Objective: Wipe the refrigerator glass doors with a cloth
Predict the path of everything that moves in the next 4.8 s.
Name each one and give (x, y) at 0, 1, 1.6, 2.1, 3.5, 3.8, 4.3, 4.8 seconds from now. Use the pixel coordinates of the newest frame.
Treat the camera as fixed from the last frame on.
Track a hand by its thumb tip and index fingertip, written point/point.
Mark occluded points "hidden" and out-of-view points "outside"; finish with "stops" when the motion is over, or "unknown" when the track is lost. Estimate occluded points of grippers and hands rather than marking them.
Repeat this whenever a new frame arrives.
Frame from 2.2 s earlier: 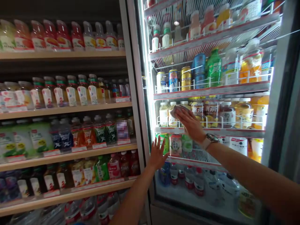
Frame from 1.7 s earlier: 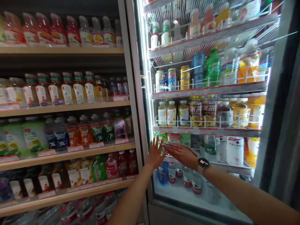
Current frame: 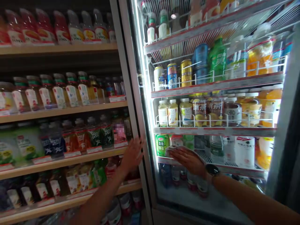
white cleaning cloth: (175, 151) (187, 142) (192, 111) (193, 156) (188, 119) (190, 139) (166, 118) (156, 147)
left hand: (143, 151)/(145, 140) (179, 142)/(173, 128) (179, 141)/(174, 128) (180, 141)/(174, 128) (179, 140)/(175, 128) (178, 142)/(175, 130) (163, 138)/(154, 126) (152, 158)/(150, 145)
right hand: (180, 159)/(169, 155) (195, 153)/(182, 145) (197, 123)/(188, 113) (199, 167)/(186, 161) (195, 130)/(184, 121) (191, 149)/(178, 141) (170, 129)/(159, 119) (160, 155)/(149, 151)

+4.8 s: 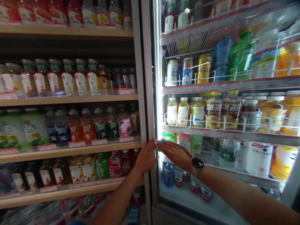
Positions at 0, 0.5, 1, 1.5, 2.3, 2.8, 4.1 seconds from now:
white cleaning cloth: (164, 144) (154, 139) (160, 136) (222, 103) (255, 109) (248, 163) outside
glass refrigerator door: (220, 106) (220, 106) (220, 106) (220, 106) (220, 106) (220, 106) (237, 97)
left hand: (158, 156)/(157, 142) (127, 137)/(129, 128) (143, 140)/(144, 127) (201, 134)/(198, 115) (205, 136)/(205, 121) (204, 136)/(202, 120) outside
right hand: (167, 154)/(157, 148) (161, 149)/(149, 143) (164, 146)/(154, 142) (224, 120)/(213, 107) (263, 125)/(255, 110) (264, 173)/(244, 165) outside

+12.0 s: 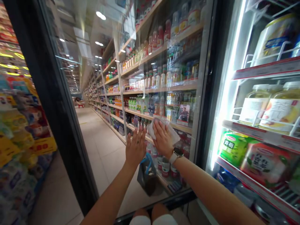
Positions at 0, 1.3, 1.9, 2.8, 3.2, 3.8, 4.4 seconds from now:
white cleaning cloth: (163, 130) (159, 142) (159, 162) (157, 159) (160, 149) (162, 136) (164, 157)
left hand: (144, 143)/(145, 132) (146, 153)/(145, 143) stops
right hand: (153, 138)/(152, 124) (157, 148)/(154, 136) (157, 165)/(150, 155) (157, 163)/(148, 155) (154, 153)/(151, 141) (158, 144)/(156, 131) (165, 161)/(157, 151)

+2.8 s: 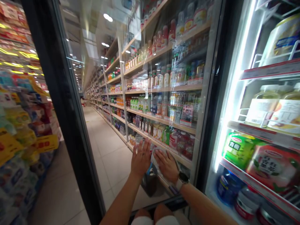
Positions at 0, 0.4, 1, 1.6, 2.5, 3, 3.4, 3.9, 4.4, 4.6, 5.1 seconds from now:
white cleaning cloth: (161, 159) (164, 148) (166, 135) (168, 157) (183, 153) (189, 146) (183, 139) (161, 147) (162, 129) (157, 132) (153, 146)
left hand: (150, 152)/(150, 142) (150, 152)/(150, 143) (150, 152)/(150, 142) (151, 152)/(151, 142) (170, 146)/(170, 135) (170, 146)/(171, 135) (170, 147)/(171, 135) (151, 146)/(150, 134) (152, 151)/(146, 136) (153, 153)/(145, 137) (151, 150)/(149, 138)
right hand: (160, 162)/(152, 154) (158, 153)/(156, 140) (162, 143)/(160, 130) (169, 160)/(160, 151) (180, 157)/(178, 146) (184, 152)/(187, 142) (179, 145)/(181, 134) (159, 155)/(155, 144) (158, 136)/(154, 123) (153, 140)/(150, 127) (152, 157)/(147, 145)

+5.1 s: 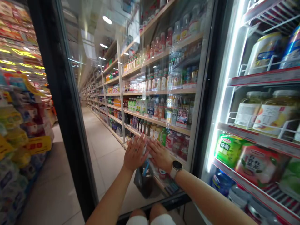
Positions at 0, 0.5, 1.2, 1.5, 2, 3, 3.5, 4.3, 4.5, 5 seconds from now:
white cleaning cloth: (149, 147) (153, 146) (151, 148) (150, 129) (151, 161) (145, 129) (149, 163) (148, 159) (147, 132) (148, 160)
glass refrigerator door: (137, 100) (135, 97) (134, 99) (134, 103) (136, 103) (131, 102) (129, 100) (129, 102) (130, 104) (131, 107)
left hand: (147, 150)/(145, 139) (156, 151)/(150, 138) (152, 153)/(153, 143) (152, 135)/(153, 123) (152, 160)/(158, 152) (146, 133)/(148, 122) (148, 162)/(155, 154) (147, 160)/(155, 152) (148, 134)/(151, 123) (149, 159)/(154, 151)
right hand: (148, 157)/(143, 146) (160, 139)/(155, 128) (158, 139)/(156, 128) stops

